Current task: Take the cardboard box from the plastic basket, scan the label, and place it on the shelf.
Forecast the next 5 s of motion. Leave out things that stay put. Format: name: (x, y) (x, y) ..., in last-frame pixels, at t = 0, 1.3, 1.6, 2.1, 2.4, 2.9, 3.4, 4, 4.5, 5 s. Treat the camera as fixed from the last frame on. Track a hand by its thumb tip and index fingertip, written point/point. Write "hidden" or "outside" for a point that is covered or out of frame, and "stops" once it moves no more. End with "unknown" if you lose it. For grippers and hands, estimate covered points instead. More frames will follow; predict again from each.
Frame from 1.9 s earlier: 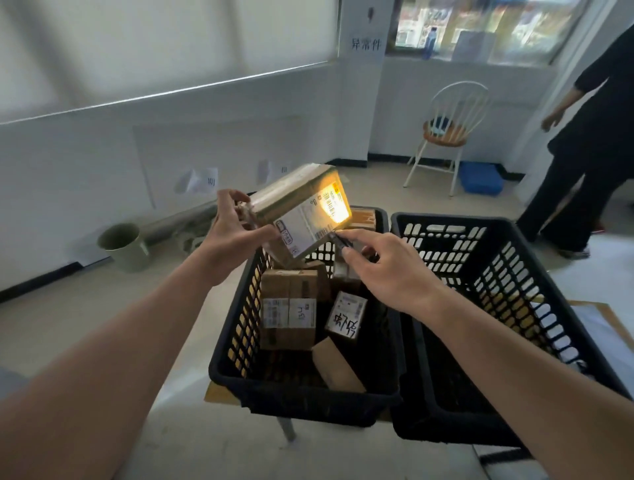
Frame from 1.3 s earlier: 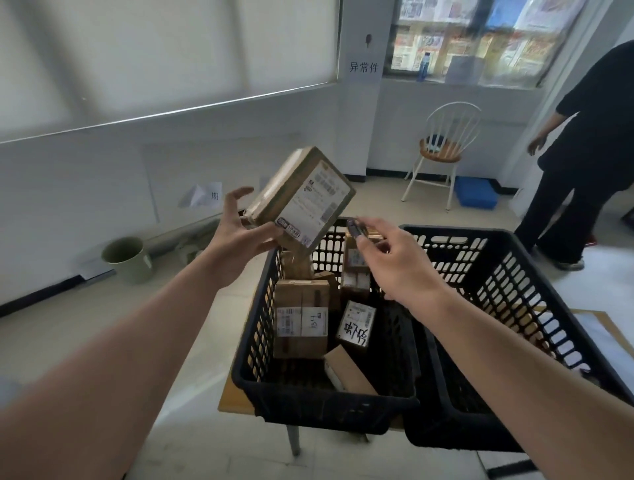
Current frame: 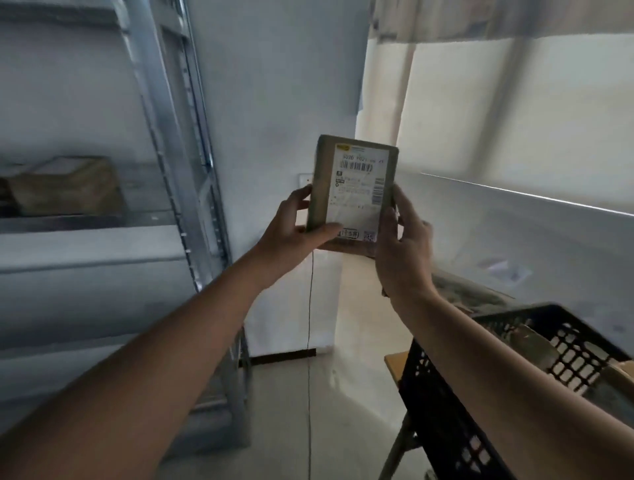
cardboard box with large white label: (353, 196) (77, 145) (97, 149) (119, 171) (128, 180) (123, 179) (124, 180) (124, 180) (124, 180) hidden
black handheld barcode scanner: hidden (126, 199) (139, 185) (156, 196) (164, 199) (139, 151) (88, 131) (114, 167) (316, 293) (546, 363)
left hand: (340, 226)/(321, 189) (65, 183)/(45, 120) (82, 180)/(81, 132) (88, 185)/(101, 159) (97, 183)/(107, 165) (100, 183)/(109, 161) (69, 158)/(76, 138) (98, 192)/(116, 161) (292, 300)/(311, 255) (477, 331)/(488, 301)
right hand: (392, 204)/(395, 177) (108, 143)/(99, 116) (121, 139)/(112, 120) (136, 158)/(136, 154) (148, 161)/(147, 154) (133, 151)/(136, 135) (82, 136)/(86, 112) (105, 179)/(121, 145) (302, 304)/(334, 262) (528, 347)/(572, 335)

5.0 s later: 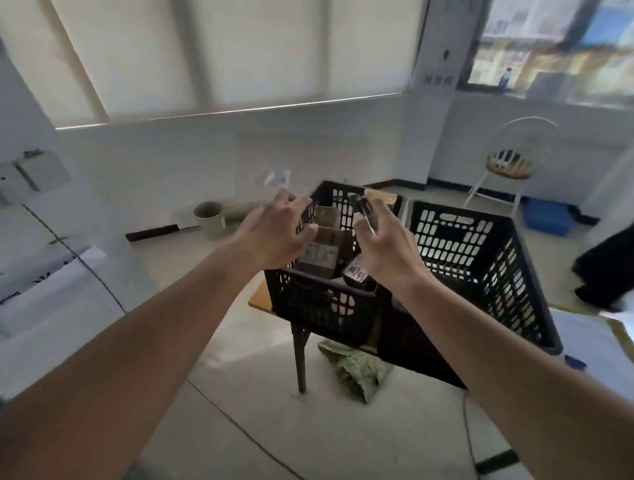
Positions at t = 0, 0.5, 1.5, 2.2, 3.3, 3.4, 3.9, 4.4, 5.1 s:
flat cardboard box marked 134: (319, 253) (319, 253) (319, 244) (327, 247) (336, 154) (334, 153) (326, 148) (323, 126) (292, 111)
black handheld barcode scanner: (365, 213) (369, 230) (344, 228) (342, 238) (349, 202) (349, 201) (346, 198) (356, 181) (322, 140)
left hand: (317, 222)/(307, 197) (336, 206)/(332, 191) (322, 233)/(330, 227) (337, 232)/(341, 222) (314, 164)/(313, 136) (312, 163)/(312, 135) (306, 160)/(307, 130) (309, 150)/(305, 124) (275, 162)/(241, 141)
right hand: (353, 209)/(365, 186) (366, 202)/(365, 204) (340, 226)/(342, 219) (341, 235)/(340, 229) (343, 199)/(339, 196) (343, 198)/(338, 195) (341, 195)/(338, 191) (357, 160)/(362, 152) (315, 148)/(312, 114)

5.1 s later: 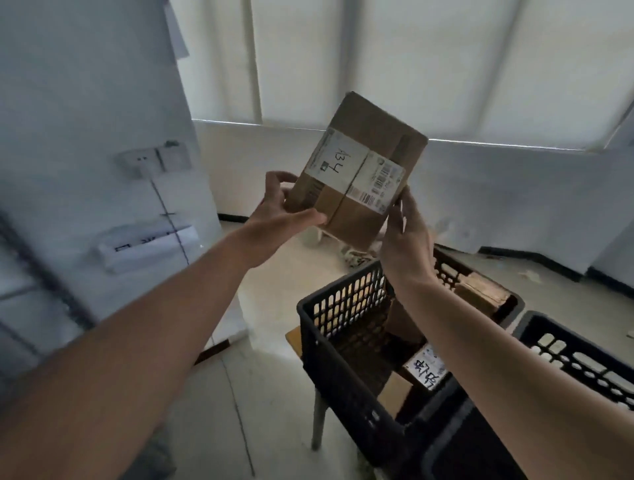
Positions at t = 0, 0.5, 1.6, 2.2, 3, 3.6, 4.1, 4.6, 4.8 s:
flat cardboard box marked 134: (357, 171) outside hidden hidden hidden hidden hidden hidden hidden
black handheld barcode scanner: (400, 210) (129, 237) hidden hidden hidden hidden hidden hidden hidden
left hand: (324, 222)/(300, 186) outside unknown
right hand: (387, 216)/(398, 175) (111, 211)/(99, 162) unknown

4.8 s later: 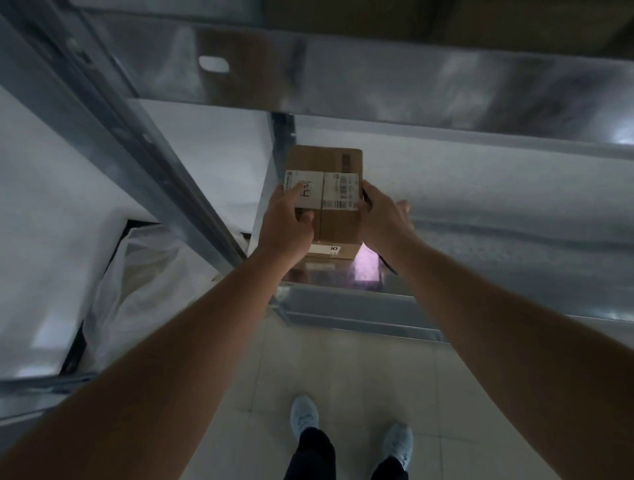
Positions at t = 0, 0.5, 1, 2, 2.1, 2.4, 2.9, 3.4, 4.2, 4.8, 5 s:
flat cardboard box marked 134: (323, 200) (331, 206) (379, 260) hidden hidden hidden hidden hidden hidden hidden hidden
black handheld barcode scanner: (382, 257) (388, 198) outside hidden hidden hidden hidden hidden hidden hidden hidden
left hand: (307, 212)/(302, 182) (327, 210)/(322, 178) (555, 272)/(566, 202) unknown
right hand: (361, 193)/(355, 180) (386, 203)/(393, 171) outside unknown

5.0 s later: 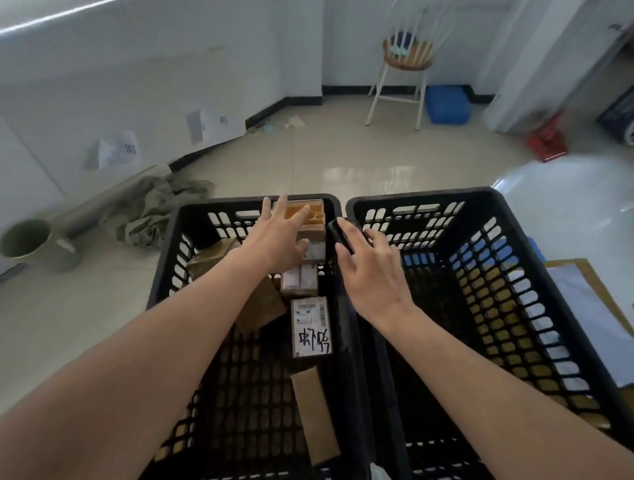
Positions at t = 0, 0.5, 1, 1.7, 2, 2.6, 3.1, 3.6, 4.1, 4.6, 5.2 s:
small cardboard box with orange tape: (307, 224) (306, 248) (292, 246) (253, 247) (224, 260) (146, 232) outside hidden hidden hidden hidden
black handheld barcode scanner: (340, 236) (344, 244) (362, 281) (364, 383) (338, 404) (259, 307) (157, 370) hidden hidden hidden hidden
left hand: (307, 241)/(307, 202) (313, 253)/(308, 198) (277, 260)/(265, 214) (226, 309)/(206, 229) (183, 325)/(162, 239) (80, 378)/outside unknown
right hand: (340, 244)/(343, 216) (344, 252)/(346, 224) (363, 286)/(352, 253) (371, 399)/(337, 354) (336, 424)/(303, 382) (254, 317)/(238, 239) unknown

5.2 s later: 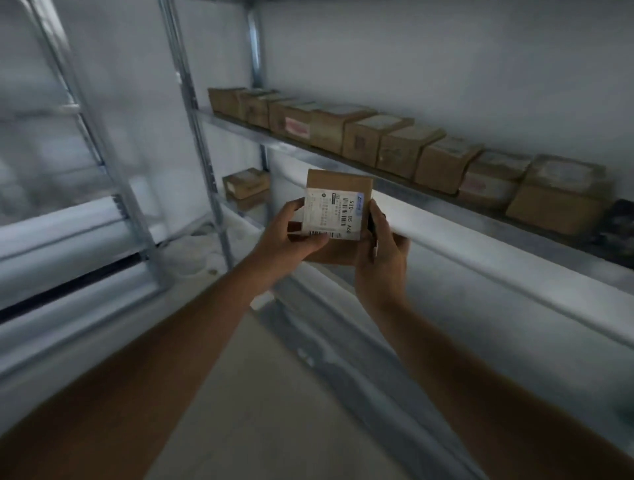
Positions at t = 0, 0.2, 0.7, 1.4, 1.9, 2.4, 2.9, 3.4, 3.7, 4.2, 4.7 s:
small cardboard box with orange tape: (336, 217) (290, 190) (226, 173) (244, 172) (255, 180) (256, 187) (254, 188) (249, 180) (239, 175) (239, 175) hidden
black handheld barcode scanner: (371, 228) (320, 199) (247, 179) (257, 179) (268, 187) (267, 197) (264, 195) (258, 177) (253, 169) (268, 177) (334, 202)
left hand: (326, 238)/(313, 203) (282, 212)/(271, 183) (224, 199)/(220, 169) (237, 188)/(242, 169) (245, 188)/(254, 174) (244, 193)/(256, 179) (244, 193)/(255, 178) (247, 183)/(258, 172) (245, 174)/(259, 163) (262, 180)/(277, 174) (330, 200)/(350, 195)
right hand: (369, 232)/(379, 201) (317, 200)/(323, 176) (243, 177)/(251, 163) (256, 175)/(263, 169) (268, 183)/(269, 181) (267, 190)/(273, 189) (262, 187)/(271, 188) (255, 177)/(264, 173) (248, 171)/(258, 166) (261, 180)/(274, 172) (325, 205)/(344, 193)

